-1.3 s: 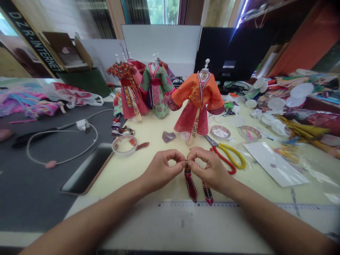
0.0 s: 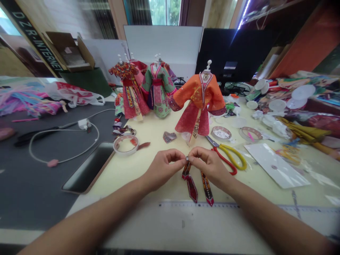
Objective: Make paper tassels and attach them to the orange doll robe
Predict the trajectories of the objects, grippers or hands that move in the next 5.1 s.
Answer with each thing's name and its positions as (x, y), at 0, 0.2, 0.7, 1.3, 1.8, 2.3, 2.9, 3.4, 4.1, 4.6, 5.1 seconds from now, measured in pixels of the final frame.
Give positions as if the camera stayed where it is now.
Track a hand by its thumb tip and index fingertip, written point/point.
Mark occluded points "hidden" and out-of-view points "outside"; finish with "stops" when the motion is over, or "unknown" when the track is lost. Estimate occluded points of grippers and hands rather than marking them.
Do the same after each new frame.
orange patterned paper tassel: (186, 169) (184, 165) (182, 169) (183, 169) (186, 170) (187, 168) (187, 169) (181, 176) (174, 168) stops
left hand: (188, 161)/(185, 163) (187, 157)/(184, 160) (188, 158)/(186, 163) (187, 161)/(185, 166) (189, 159)/(186, 162) (189, 159)/(186, 162) (188, 159)/(186, 161) (186, 158)/(182, 160) (168, 155)/(171, 151) (167, 166)/(176, 160) (166, 162)/(175, 159)
right hand: (189, 157)/(190, 162) (194, 154)/(194, 153) (191, 160)/(188, 162) (191, 159)/(189, 163) (191, 158)/(191, 163) (190, 159)/(190, 164) (193, 156)/(193, 161) (200, 147)/(200, 153) (202, 145)/(202, 149) stops

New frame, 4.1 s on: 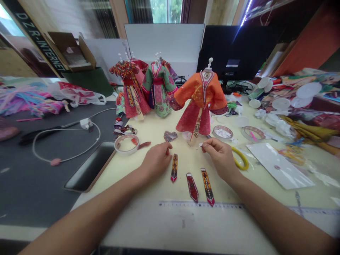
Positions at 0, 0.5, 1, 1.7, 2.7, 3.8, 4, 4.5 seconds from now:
dark red paper tassel: (192, 188) (192, 188) (192, 188) (192, 188) (192, 188) (192, 188) (192, 188) (189, 171)
left hand: (168, 155)/(172, 150) (168, 165)/(176, 160) (166, 161)/(175, 158) (176, 158)/(172, 160) (176, 154)/(174, 149) (180, 171)/(182, 174) (181, 172)/(180, 174) (182, 159)/(182, 164)
right hand: (203, 144)/(203, 149) (204, 144)/(203, 148) (205, 143)/(204, 148) (205, 143)/(205, 148) (232, 127)/(228, 129) (200, 162)/(200, 165) (193, 181)/(198, 181) (193, 166)/(194, 172)

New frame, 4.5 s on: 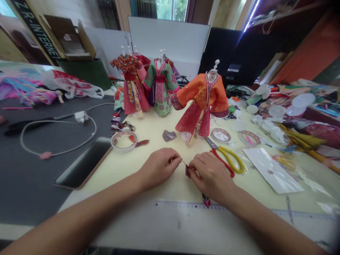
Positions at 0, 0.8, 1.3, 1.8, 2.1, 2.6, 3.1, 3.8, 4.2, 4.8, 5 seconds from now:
left hand: (181, 159)/(181, 164) (187, 162)/(188, 167) (187, 166)/(187, 170) (186, 166)/(186, 170) (186, 165)/(187, 170) (187, 163)/(186, 165) (186, 164)/(185, 167) (187, 162)/(185, 165) (185, 164)/(186, 168) stops
right hand: (192, 167)/(192, 173) (190, 163)/(189, 163) (189, 167)/(190, 173) (190, 167)/(190, 174) (189, 167)/(190, 174) (190, 162)/(192, 170) (190, 165)/(191, 173) (191, 166)/(187, 168) (190, 166)/(188, 171) stops

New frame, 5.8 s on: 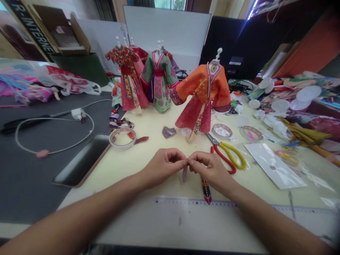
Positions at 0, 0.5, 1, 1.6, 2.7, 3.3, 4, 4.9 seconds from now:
dark red paper tassel: (185, 173) (189, 167) (187, 187) (178, 180) stops
orange patterned paper tassel: (206, 191) (206, 191) (206, 191) (206, 191) (206, 191) (209, 189) (198, 168) (192, 168)
left hand: (189, 162)/(186, 165) (185, 156)/(183, 159) (190, 177)/(189, 182) (180, 166)/(180, 171) (183, 169)/(178, 169) (179, 171)/(173, 169) (183, 168)/(178, 173) (194, 166)/(190, 171)
right hand: (189, 161)/(190, 170) (193, 158)/(193, 165) (232, 131)/(229, 133) (231, 132)/(226, 132) (207, 160)/(207, 163) (207, 173)/(210, 178) (200, 166)/(204, 171) (197, 162)/(197, 163)

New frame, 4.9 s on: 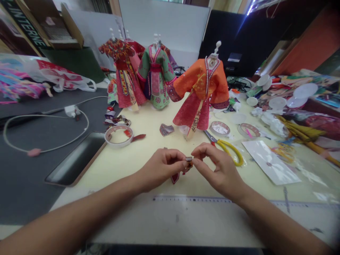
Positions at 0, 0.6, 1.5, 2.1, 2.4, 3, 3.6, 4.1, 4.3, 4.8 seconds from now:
orange patterned paper tassel: (188, 166) (188, 171) (188, 172) (189, 170) (189, 170) (187, 171) (183, 163) (181, 167) stops
left hand: (191, 164)/(188, 168) (190, 164)/(186, 166) (187, 167)/(186, 172) (187, 163)/(185, 165) (187, 164)/(185, 165) (189, 164)/(186, 166) (187, 156)/(183, 161) (185, 160)/(185, 164) stops
right hand: (194, 159)/(195, 160) (191, 162)/(194, 168) (191, 166)/(191, 171) (191, 161)/(192, 166) (191, 161)/(193, 166) (190, 160)/(191, 165) (194, 157)/(192, 158) (189, 160)/(186, 163) stops

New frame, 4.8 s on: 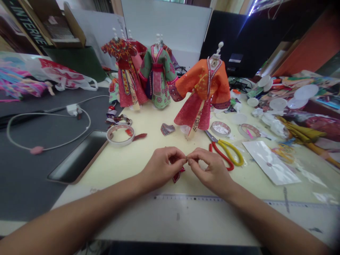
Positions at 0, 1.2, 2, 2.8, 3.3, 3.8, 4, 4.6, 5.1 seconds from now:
orange patterned paper tassel: (182, 168) (186, 166) (189, 173) (186, 167) (181, 158) (189, 173) (188, 175) stops
left hand: (186, 160)/(186, 165) (189, 156)/(185, 160) (193, 163)/(188, 166) (186, 152)/(182, 155) (179, 145)/(177, 147) (175, 153)/(178, 155) (174, 163)/(179, 167) (169, 162)/(173, 167) (163, 165)/(167, 164)
right hand: (191, 161)/(187, 164) (195, 155)/(194, 160) (230, 130)/(225, 130) (214, 140)/(209, 138) (189, 165)/(181, 162) (191, 167)/(189, 169) (190, 172)/(188, 172) (197, 174)/(190, 170) (194, 176)/(187, 173)

